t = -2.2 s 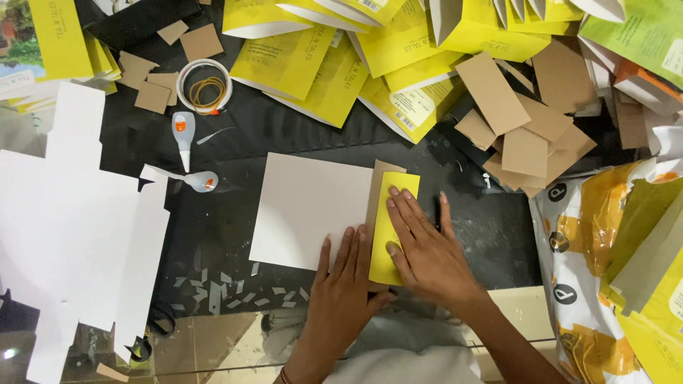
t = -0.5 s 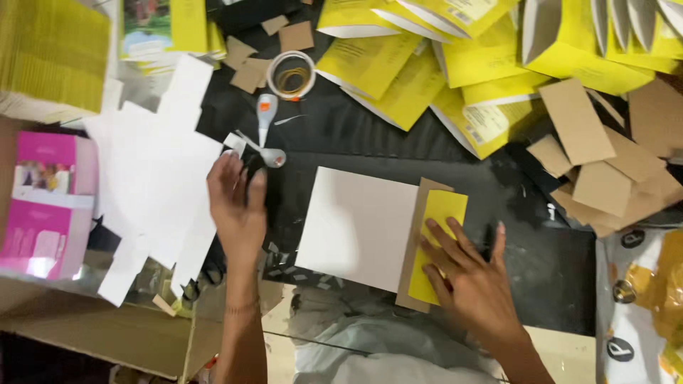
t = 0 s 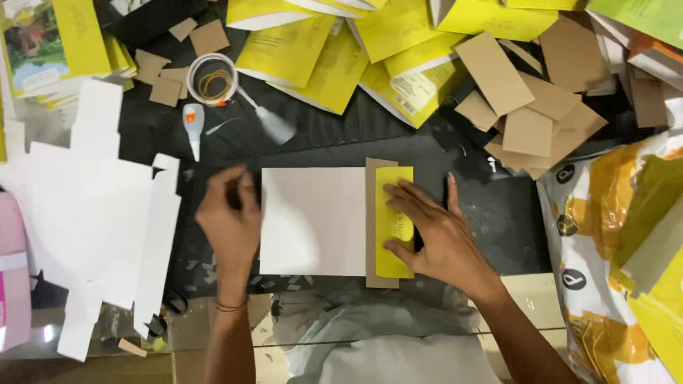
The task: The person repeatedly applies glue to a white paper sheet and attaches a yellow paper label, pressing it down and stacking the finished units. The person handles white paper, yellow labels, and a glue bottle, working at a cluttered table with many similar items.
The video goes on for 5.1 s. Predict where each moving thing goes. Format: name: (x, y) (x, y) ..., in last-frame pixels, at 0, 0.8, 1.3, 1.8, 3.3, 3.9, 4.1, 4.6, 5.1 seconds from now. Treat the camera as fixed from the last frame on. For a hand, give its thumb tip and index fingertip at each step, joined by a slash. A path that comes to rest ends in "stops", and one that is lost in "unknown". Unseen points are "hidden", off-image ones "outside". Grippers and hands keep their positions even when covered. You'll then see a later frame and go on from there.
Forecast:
translucent glue bottle with long nozzle: (274, 126) (294, 143) (302, 225) (288, 246) (318, 247) (317, 236) (318, 229) (319, 207) (318, 190)
left hand: (244, 177)/(245, 170) (277, 153)/(290, 133) (309, 228)/(292, 207) (305, 242)/(301, 235) (341, 240)/(336, 243) (341, 230)/(334, 229) (342, 223)/(334, 221) (343, 201)/(333, 199) (341, 179)/(332, 182)
right hand: (387, 242)/(388, 203) (384, 245)/(386, 210) (393, 246)/(389, 220) (394, 243)/(391, 243) (386, 258)/(390, 235) stops

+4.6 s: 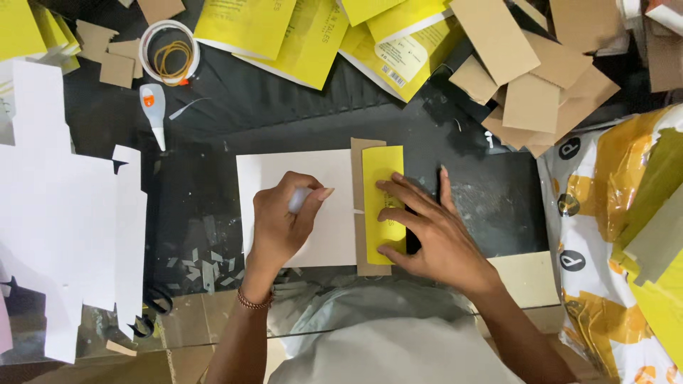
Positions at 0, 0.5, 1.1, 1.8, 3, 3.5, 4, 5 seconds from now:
white and yellow folded paper sleeve: (326, 208) (325, 208) (326, 208) (326, 208) (321, 210) (326, 211) (327, 212) (360, 211)
translucent glue bottle with long nozzle: (301, 198) (298, 178) (298, 155) (283, 138) (222, 127) stops
left hand: (326, 191)/(316, 189) (323, 166)/(313, 170) (317, 136)/(314, 145) (289, 116)/(288, 120) (237, 127)/(216, 109) (246, 227)/(196, 214) (258, 242)/(227, 230) (355, 215)/(353, 183)
right hand: (378, 248)/(381, 225) (379, 250)/(381, 223) (380, 248)/(379, 221) (380, 248)/(381, 224) (383, 245)/(377, 202) (383, 245)/(378, 202) (384, 247)/(381, 206) (382, 246)/(378, 201)

